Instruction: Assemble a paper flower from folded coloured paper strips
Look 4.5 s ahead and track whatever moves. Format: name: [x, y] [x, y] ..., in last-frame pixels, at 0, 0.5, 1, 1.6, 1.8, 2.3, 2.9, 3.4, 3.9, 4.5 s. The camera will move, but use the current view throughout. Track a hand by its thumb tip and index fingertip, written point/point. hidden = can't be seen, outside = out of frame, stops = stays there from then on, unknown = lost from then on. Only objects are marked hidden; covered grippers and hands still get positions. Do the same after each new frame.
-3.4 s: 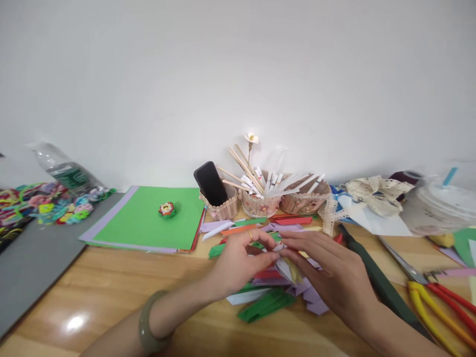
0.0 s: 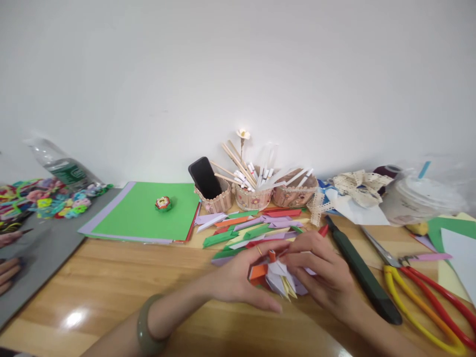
orange, lilac and yellow paper flower: [277, 274] [271, 252] [269, 249] [270, 249] [270, 250] [265, 245] [258, 237] [274, 257] [278, 255] [275, 246]
left hand: [283, 319]/[290, 241] [283, 264]/[286, 231] [284, 262]/[280, 239] [284, 264]/[280, 237] [268, 235]/[273, 238] [261, 228]/[266, 236] [250, 216]/[252, 221] [269, 235]/[268, 241] [254, 240]/[256, 233] [271, 256]/[276, 227]
right hand: [292, 259]/[282, 265] [287, 247]/[286, 256] [278, 244]/[287, 261] [275, 246]/[286, 261] [272, 246]/[282, 262] [270, 248]/[280, 264] [275, 255]/[283, 240] [256, 266]/[265, 237] [270, 260]/[270, 244] [268, 275]/[274, 222]

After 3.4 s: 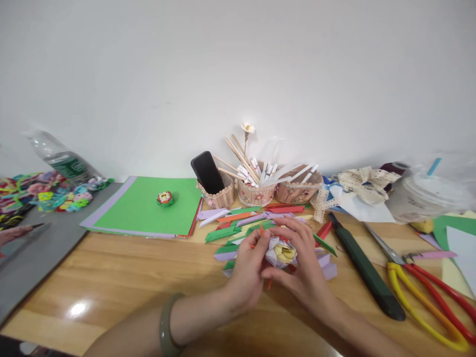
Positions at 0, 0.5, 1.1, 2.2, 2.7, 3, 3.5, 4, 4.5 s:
orange, lilac and yellow paper flower: [279, 253] [283, 251] [280, 242] [289, 255] [289, 259] [291, 259] [285, 253] [273, 246] [272, 249]
left hand: [274, 231]/[272, 237] [259, 236]/[261, 228] [275, 252]/[281, 223] [280, 264]/[284, 232] [291, 272]/[280, 221] [287, 271]/[271, 227] [280, 266]/[271, 226] [271, 234]/[269, 227] [273, 236]/[270, 230]
right hand: [260, 261]/[269, 233] [275, 256]/[275, 240] [273, 270]/[278, 218] [275, 284]/[282, 235] [290, 258]/[293, 258] [299, 248]/[298, 257] [297, 247]/[291, 251] [307, 253]/[297, 241] [289, 254]/[283, 254]

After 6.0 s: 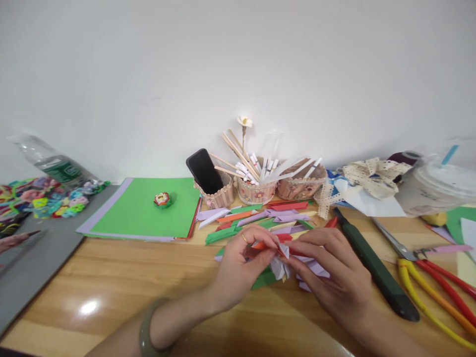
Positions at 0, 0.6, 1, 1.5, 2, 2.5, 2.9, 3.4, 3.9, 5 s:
orange, lilac and yellow paper flower: [279, 259] [281, 265] [274, 267] [279, 279] [279, 277] [278, 274] [277, 271] [284, 261] [272, 247] [270, 248]
left hand: [276, 250]/[275, 251] [276, 256]/[278, 256] [276, 256]/[273, 256] [278, 267]/[272, 259] [281, 261]/[272, 256] [278, 256]/[270, 252] [266, 250]/[272, 254] [289, 283]/[290, 241] [284, 259]/[283, 233] [284, 260]/[279, 229]
right hand: [290, 251]/[289, 249] [289, 257]/[295, 272] [275, 257]/[285, 256] [275, 259]/[284, 259] [276, 257]/[284, 258] [278, 253]/[285, 260] [289, 255]/[283, 261] [297, 246]/[288, 254] [287, 244]/[285, 250] [281, 247]/[291, 264]

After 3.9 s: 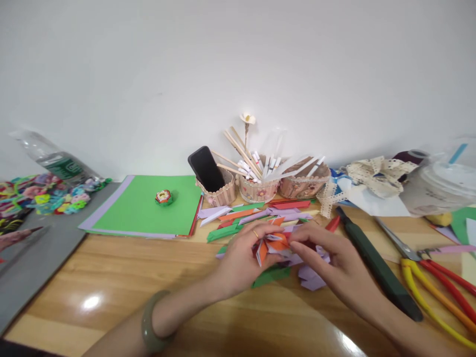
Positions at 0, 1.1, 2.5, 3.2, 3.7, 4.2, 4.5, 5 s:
orange, lilac and yellow paper flower: [274, 246] [272, 246] [284, 257] [279, 284] [277, 280] [278, 286] [278, 283] [279, 268]
left hand: [287, 258]/[286, 231] [287, 259]/[281, 228] [279, 250]/[281, 253] [288, 262]/[272, 255] [285, 265]/[273, 255] [285, 263]/[277, 255] [281, 259]/[276, 255] [274, 251]/[277, 250]
right hand: [290, 242]/[288, 248] [284, 245]/[293, 263] [293, 248]/[288, 246] [285, 259]/[290, 267] [281, 261]/[286, 267] [282, 261]/[287, 266] [281, 257]/[285, 263] [292, 254]/[287, 260]

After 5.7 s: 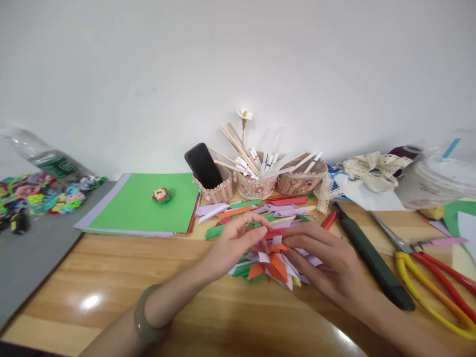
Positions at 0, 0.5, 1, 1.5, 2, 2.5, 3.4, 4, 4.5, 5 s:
orange, lilac and yellow paper flower: [277, 265] [273, 243] [275, 247] [273, 244] [277, 248] [278, 249] [277, 255] [281, 268] [278, 260] [274, 256]
left hand: [272, 233]/[272, 236] [270, 237]/[274, 242] [270, 240]/[270, 241] [266, 232]/[265, 234] [270, 228]/[263, 229] [273, 239]/[282, 230] [276, 246]/[275, 244] [278, 248]/[270, 244] [273, 245]/[272, 245] [270, 233]/[270, 239]
right hand: [289, 248]/[279, 253] [284, 238]/[287, 254] [284, 238]/[294, 254] [286, 240]/[296, 255] [291, 224]/[284, 226] [285, 239]/[280, 233] [283, 241]/[286, 247] [278, 245]/[279, 248] [283, 243]/[279, 245] [284, 246]/[281, 250]

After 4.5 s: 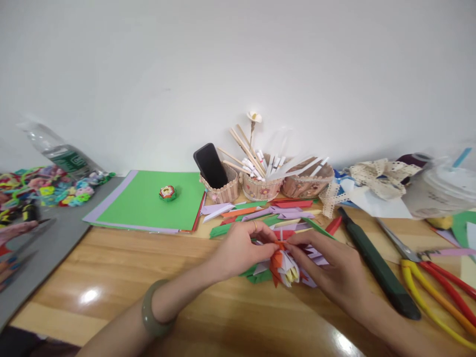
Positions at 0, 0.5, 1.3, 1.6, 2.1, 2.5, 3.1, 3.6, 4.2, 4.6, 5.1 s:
orange, lilac and yellow paper flower: [283, 262] [279, 258] [279, 243] [278, 245] [275, 247] [274, 242] [281, 251] [282, 250] [283, 254] [286, 279] [285, 271]
left hand: [278, 247]/[277, 246] [276, 234]/[275, 241] [277, 238]/[278, 241] [273, 235]/[273, 236] [264, 238]/[267, 236] [262, 225]/[262, 227] [274, 235]/[279, 232] [274, 238]/[284, 238] [283, 249]/[280, 248] [290, 257]/[280, 261] [286, 255]/[277, 244]
right hand: [289, 245]/[284, 247] [290, 248]/[286, 252] [286, 239]/[292, 251] [288, 239]/[297, 253] [284, 243]/[294, 256] [293, 227]/[296, 239] [288, 241]/[284, 236] [293, 245]/[283, 237] [288, 247]/[289, 249] [285, 256]/[292, 260] [284, 249]/[285, 255]

